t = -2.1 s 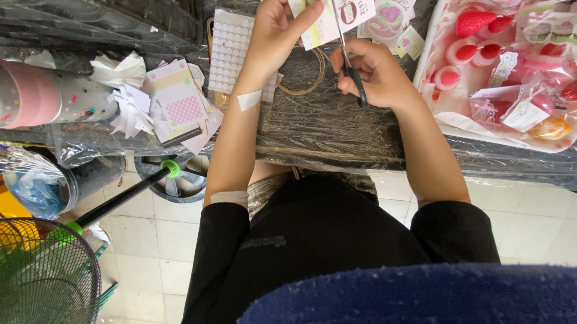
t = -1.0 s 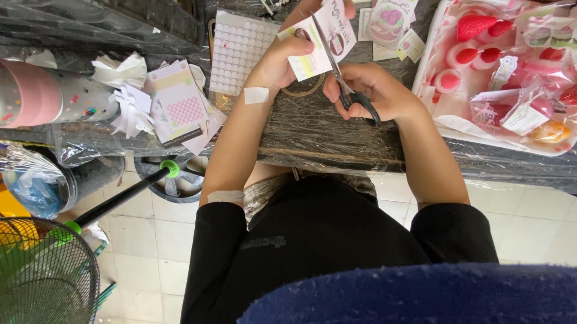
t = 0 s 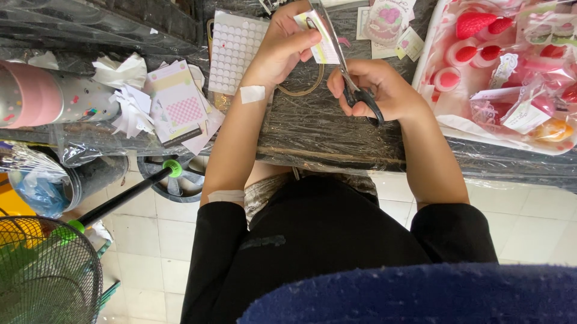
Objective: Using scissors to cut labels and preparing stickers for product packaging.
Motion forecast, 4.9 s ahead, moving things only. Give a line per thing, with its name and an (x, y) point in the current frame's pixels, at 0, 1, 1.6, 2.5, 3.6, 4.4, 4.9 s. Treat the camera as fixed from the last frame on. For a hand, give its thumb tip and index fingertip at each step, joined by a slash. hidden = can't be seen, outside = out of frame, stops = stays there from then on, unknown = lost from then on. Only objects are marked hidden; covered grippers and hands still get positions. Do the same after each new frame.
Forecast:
left hand: (317, 37)/(325, 20) (316, 34)/(331, 12) (317, 34)/(331, 19) (315, 32)/(325, 15) (316, 34)/(323, 13) (317, 39)/(318, 30) (315, 39)/(316, 32)
right hand: (357, 116)/(339, 95) (355, 115)/(339, 94) (353, 113)/(339, 93) (349, 115)/(339, 93) (355, 118)/(340, 95) (347, 119)/(338, 94) (343, 118)/(337, 95)

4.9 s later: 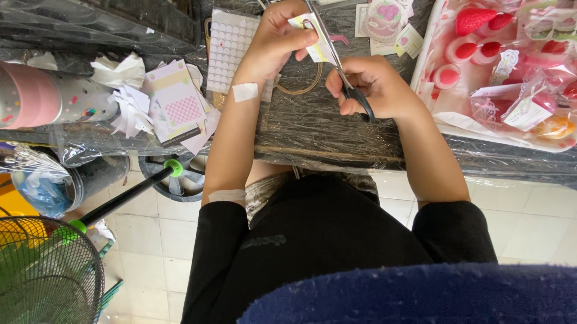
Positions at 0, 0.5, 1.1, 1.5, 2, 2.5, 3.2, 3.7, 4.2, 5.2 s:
black-handled scissors: (343, 74) (343, 71) (342, 71) (345, 69) (329, 67) (350, 74) stops
yellow-striped paper label: (311, 37) (318, 39) (316, 41) (316, 39) (294, 2) (314, 14) (326, 28) (333, 37) (332, 62) (332, 62)
pink lettered paper label: hidden hidden hidden hidden hidden hidden (336, 24) (327, 5) (331, 25) (324, 23)
left hand: (314, 35)/(315, 29) (320, 39)/(320, 36) (319, 40)/(320, 36) (317, 39)/(317, 34) outside (310, 13)/outside (321, 28)/(322, 27) (322, 20)/(324, 8) (330, 34)/(336, 13) (326, 30)/(331, 11)
right hand: (342, 115)/(336, 92) (345, 112)/(334, 88) (342, 111)/(333, 89) (342, 108)/(339, 89) (335, 88)/(338, 56) (341, 39)/(348, 32) (358, 26)/(357, 18) (357, 27)/(365, 8) (343, 34)/(352, 19) (358, 22)/(359, 25)

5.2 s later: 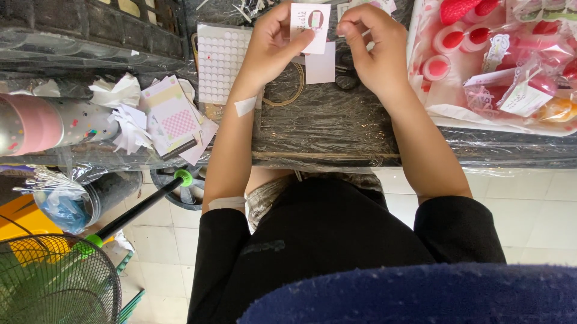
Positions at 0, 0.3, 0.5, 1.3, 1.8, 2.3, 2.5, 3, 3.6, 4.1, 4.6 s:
yellow-striped paper label: (320, 64) (320, 64) (320, 64) (320, 64) (320, 64) (320, 64) (317, 65) (317, 58) (320, 23) (321, 23) (336, 9)
pink lettered paper label: (309, 28) (303, 26) (309, 30) (303, 26) (287, 10) (290, 22) (285, 14) (286, 12) (286, 29) stops
left hand: (312, 35)/(315, 15) (307, 31)/(308, 9) (313, 36)/(313, 15) (306, 31)/(307, 9) (290, 15)/outside (298, 22)/(297, 0) (291, 14)/outside (291, 10)/outside (308, 22)/(309, 20) (308, 21)/(307, 18) (291, 27)/(295, 18)
right hand: (342, 24)/(343, 26) (344, 26)/(356, 26) (338, 33)/(332, 25) (345, 24)/(351, 33) (348, 38)/(353, 35) (336, 49)/(356, 50) (339, 67)/(342, 54) (324, 70)/(320, 58) (351, 22)/(346, 5) (332, 44)/(336, 38) (351, 20)/(353, 16)

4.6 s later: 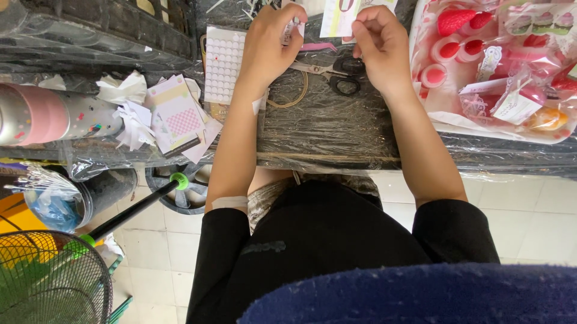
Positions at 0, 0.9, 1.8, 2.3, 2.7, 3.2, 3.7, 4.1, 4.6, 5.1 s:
black-handled scissors: (326, 71) (331, 76) (330, 60) stops
yellow-striped paper label: (341, 14) (298, 6) (286, 8) (288, 9) (290, 10) (289, 10) (290, 11) (289, 11) stops
left hand: (296, 30)/(301, 21) (306, 13)/outside (293, 12)/(294, 4) (295, 11)/(295, 3) (297, 15)/(297, 6) (299, 15)/(297, 6) (304, 19)/(297, 7) (304, 18)/(297, 7) (301, 19)/(297, 9) (301, 19)/(294, 5)
right hand: (355, 26)/(357, 21) (354, 89)/(344, 56) (323, 98)/(319, 59) (332, 92)/(316, 69) (333, 89)/(318, 72) (328, 87)/(318, 74) (329, 87)/(319, 73) (327, 89)/(320, 76) stops

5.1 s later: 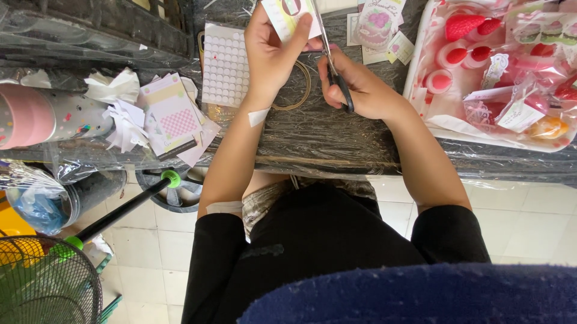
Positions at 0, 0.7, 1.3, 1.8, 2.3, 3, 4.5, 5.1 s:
black-handled scissors: (330, 61) (329, 63) (329, 63) (334, 64) (333, 62) (339, 62) (374, 29) (341, 58)
yellow-striped paper label: (291, 14) (291, 17) (290, 17) (303, 25) (303, 26) (303, 28) (352, 63) (352, 63)
sheet of white adhesive dots: (227, 66) (227, 66) (227, 66) (227, 66) (227, 66) (227, 66) (227, 66) (241, 67)
left hand: (306, 19)/(299, 5) (306, 22)/(298, 5) (305, 23)/(298, 8) (316, 33)/(311, 16) (316, 32)/(310, 15) (315, 34)/(311, 16) (292, 32)/(268, 3) (291, 19)/(289, 2)
right hand: (331, 93)/(325, 81) (326, 96)/(314, 76) (324, 95)/(325, 82) (335, 96)/(310, 55) (330, 95)/(314, 57) (335, 91)/(315, 59) (354, 43)/(375, 23) (335, 84)/(326, 68)

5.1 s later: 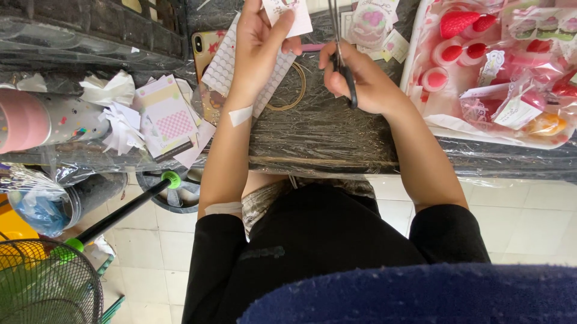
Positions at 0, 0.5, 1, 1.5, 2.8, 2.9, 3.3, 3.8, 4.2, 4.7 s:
black-handled scissors: (339, 54) (333, 65) (332, 64) (331, 62) (334, 60) (336, 60) (339, 62) (345, 46) (356, 23) (369, 23)
pink lettered paper label: (288, 12) (302, 21) (302, 21) (302, 21) (305, 27) (307, 29) (314, 34) (298, 28) (292, 20) (323, 83)
left hand: (288, 14)/outside (310, 32)/(302, 6) (309, 33)/(301, 3) (311, 35)/(306, 11) (316, 39)/(312, 19) (317, 42)/(314, 19) (322, 47)/(323, 23) (301, 24)/outside (282, 11)/outside (328, 81)/(324, 74)
right hand: (333, 80)/(324, 65) (329, 101)/(317, 78) (331, 102)/(313, 77) (327, 98)/(317, 77) (323, 96)/(320, 79) (326, 93)/(319, 78) (333, 92)/(321, 79) (323, 67)/(337, 40) (351, 45)/(363, 6) (372, 41)/(376, 10)

